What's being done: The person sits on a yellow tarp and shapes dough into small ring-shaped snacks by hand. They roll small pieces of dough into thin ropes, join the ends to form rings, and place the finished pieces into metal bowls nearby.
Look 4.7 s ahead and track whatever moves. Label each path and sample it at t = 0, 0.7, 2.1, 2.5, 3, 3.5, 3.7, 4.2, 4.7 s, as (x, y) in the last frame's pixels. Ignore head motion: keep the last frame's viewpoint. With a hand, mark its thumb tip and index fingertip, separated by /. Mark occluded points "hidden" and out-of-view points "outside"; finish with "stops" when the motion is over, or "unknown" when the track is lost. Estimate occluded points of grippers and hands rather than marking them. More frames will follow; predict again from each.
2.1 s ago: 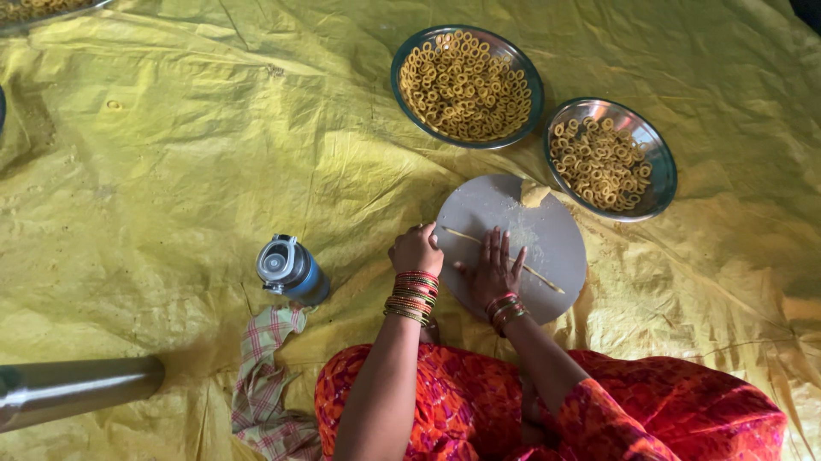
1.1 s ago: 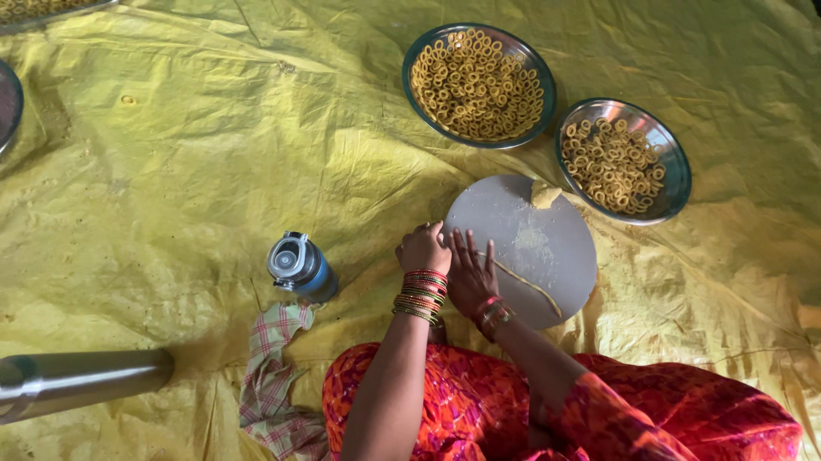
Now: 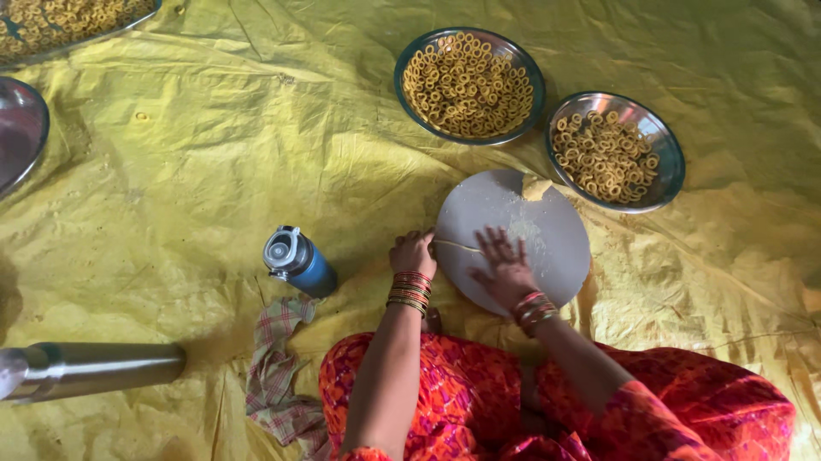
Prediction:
thin dough rope: (477, 251) (482, 266) (503, 263) (500, 266) (499, 268) (503, 274) (505, 274) (504, 272) (495, 270)
left hand: (425, 256)/(431, 231) (432, 258)/(433, 256) (492, 254)/(485, 246) (490, 268)/(489, 255) (495, 270)/(491, 264) (485, 266)/(480, 254) (491, 267)/(486, 254) (498, 268)/(492, 256) (477, 256)/(480, 247)
right hand: (468, 270)/(477, 231) (520, 300)/(527, 287) (511, 271)/(508, 263) (510, 269)/(508, 261) (510, 271)/(508, 264) (523, 264)/(517, 247) (519, 265)/(513, 251) (514, 271)/(503, 268) (506, 277)/(506, 260)

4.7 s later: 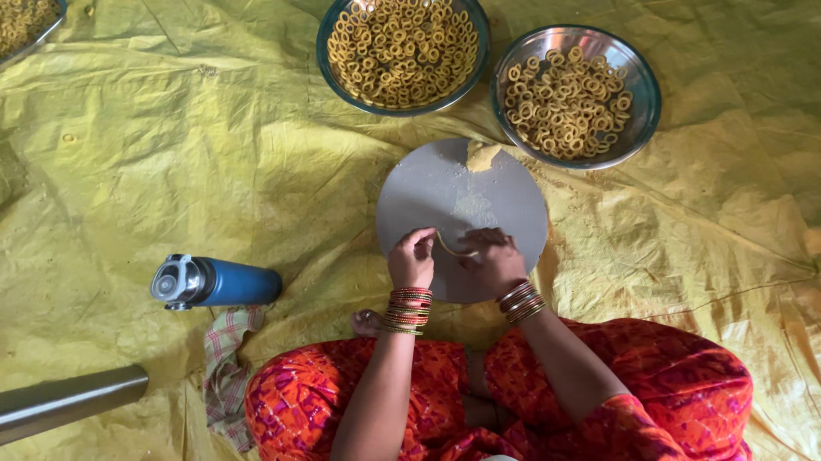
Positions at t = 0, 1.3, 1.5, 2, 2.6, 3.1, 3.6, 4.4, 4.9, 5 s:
thin dough rope: (452, 251) (466, 230) (461, 238) (455, 247) (460, 247) (473, 251) (470, 247) (474, 254) (472, 243) (469, 241)
left hand: (430, 238)/(432, 228) (449, 247)/(447, 230) (442, 236)/(444, 228) (447, 242)/(446, 229) (458, 251)/(447, 230) (459, 258)/(457, 236) (455, 248)/(450, 225) (452, 243)/(451, 228) (448, 240)/(449, 228) (445, 247)/(447, 233)
right hand: (466, 257)/(464, 239) (475, 239)/(473, 229) (470, 246)/(468, 235) (460, 254)/(457, 242) (461, 252)/(456, 240) (478, 238)/(470, 222) (478, 238)/(469, 222) (533, 206)/(516, 199) (472, 257)/(478, 246) (470, 256)/(473, 246)

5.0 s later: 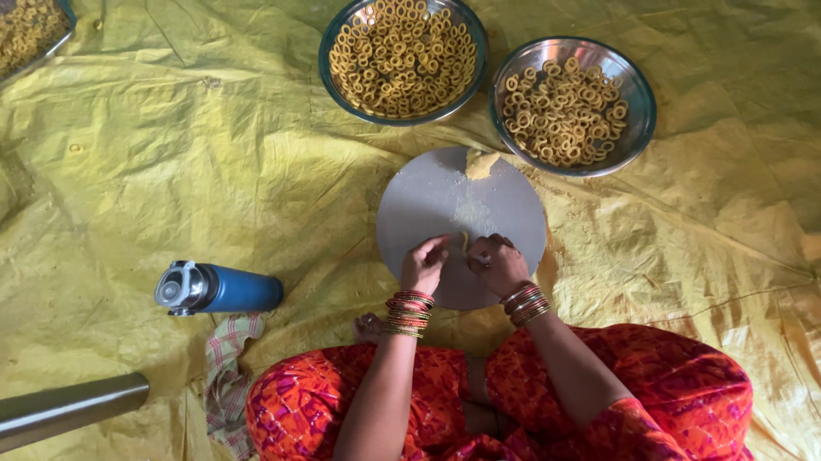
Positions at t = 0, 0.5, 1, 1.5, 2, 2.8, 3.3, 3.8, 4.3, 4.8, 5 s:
smaller steel bowl of dough rings: (572, 106) (572, 106) (572, 106) (572, 106) (572, 106) (572, 106) (572, 106) (562, 104) (570, 79) (575, 78) (585, 77)
left hand: (444, 253)/(446, 239) (458, 263)/(458, 253) (461, 262)/(459, 255) (444, 241)/(449, 234) (458, 250)/(455, 228) (451, 249)/(446, 228) (453, 251)/(449, 238) stops
right hand: (469, 261)/(472, 252) (474, 245)/(468, 248) (482, 241)/(477, 232) (473, 252)/(471, 247) (471, 249)/(465, 251) (475, 245)/(471, 236) (541, 204)/(537, 190) (541, 156)/(549, 142) (513, 144)/(515, 141) (502, 144)/(502, 143) (520, 128)/(520, 127)

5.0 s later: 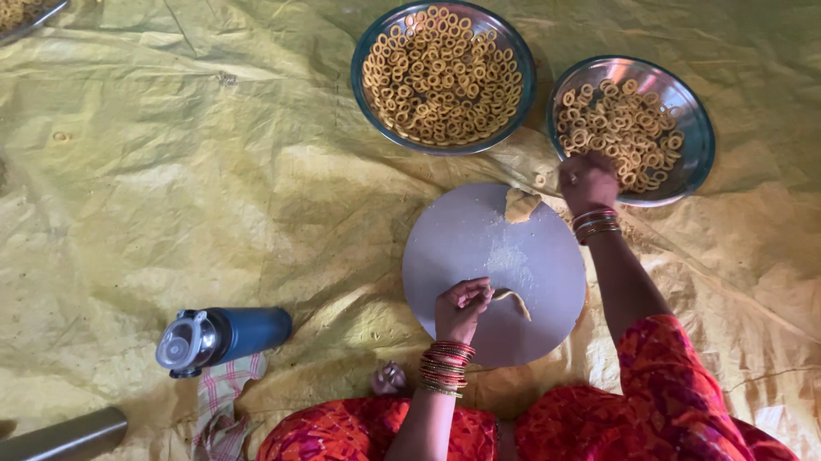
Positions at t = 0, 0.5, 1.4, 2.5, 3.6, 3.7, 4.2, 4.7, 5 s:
thin dough rope: (513, 295) (515, 296) (509, 292) (515, 294) (515, 294) (511, 293) (527, 299) (527, 286) (533, 252)
left hand: (488, 293)/(487, 280) (491, 292)/(491, 280) (498, 293)/(503, 275) (503, 297)/(508, 288) (502, 296)/(506, 287) (504, 300)/(502, 281) (510, 303)/(503, 277) (486, 281)/(484, 270) (485, 278)/(483, 266)
right hand: (563, 171)/(563, 171) (545, 181)/(536, 177) (522, 310)/(521, 283) (533, 300)/(531, 289) (532, 299)/(526, 292) (523, 302)/(521, 291) (543, 289)/(538, 276) (493, 318)/(535, 277) (513, 253)/(557, 221)

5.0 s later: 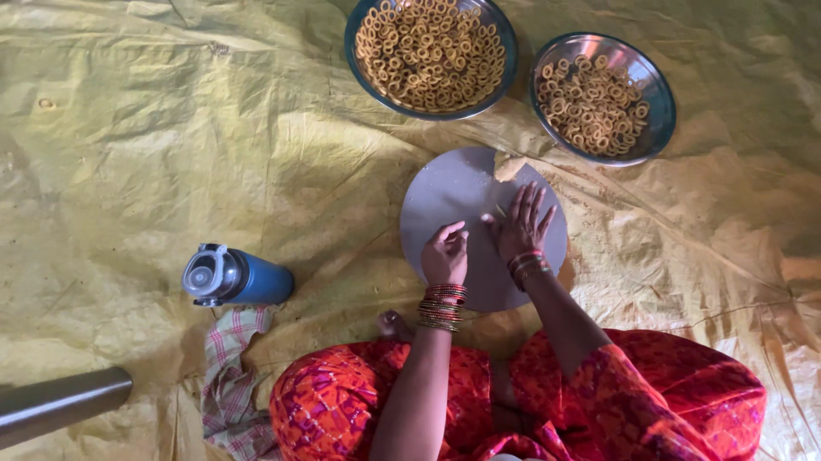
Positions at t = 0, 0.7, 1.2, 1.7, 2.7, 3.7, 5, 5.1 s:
thin dough rope: (504, 214) (492, 236) (476, 238) hidden hidden (501, 243) (499, 232) (502, 234)
left hand: (464, 233)/(461, 223) (459, 227)/(457, 217) (459, 230)/(460, 219) (446, 222)/(443, 209) (446, 221)/(441, 206) (438, 215)/(436, 201) (449, 214)/(445, 201) (450, 215)/(446, 199)
right hand: (486, 215)/(525, 185) (473, 248)/(506, 220) (506, 238)/(494, 225) (477, 221)/(517, 191) (466, 240)/(487, 202) (512, 265)/(504, 248) (534, 279)/(511, 233) (484, 278)/(507, 234)

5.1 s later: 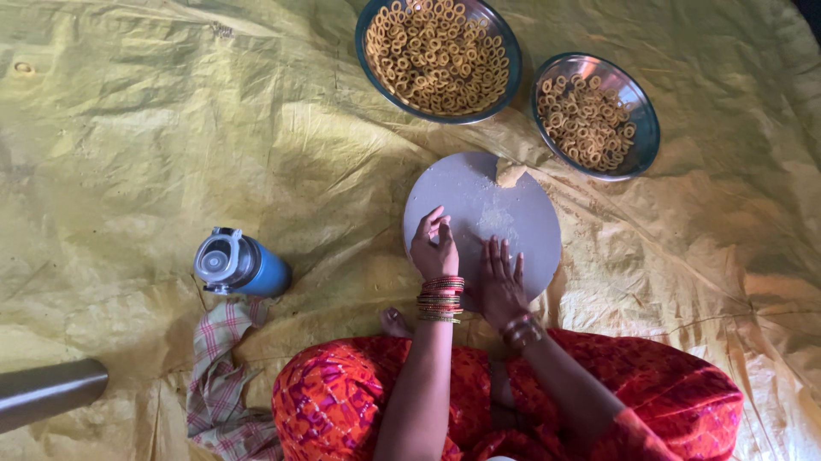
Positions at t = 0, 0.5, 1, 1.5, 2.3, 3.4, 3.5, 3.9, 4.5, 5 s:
thin dough rope: (488, 243) hidden hidden hidden (489, 188) hidden hidden (495, 222) (500, 230) (503, 235)
right hand: (468, 286)/(491, 243) (457, 281)/(481, 239) (451, 278)/(475, 236) (444, 289)/(472, 244) (460, 222)/(492, 192) (466, 237)/(502, 205) (459, 275)/(489, 233) (478, 231)/(517, 205) (483, 243)/(525, 218) (494, 244)/(533, 223)

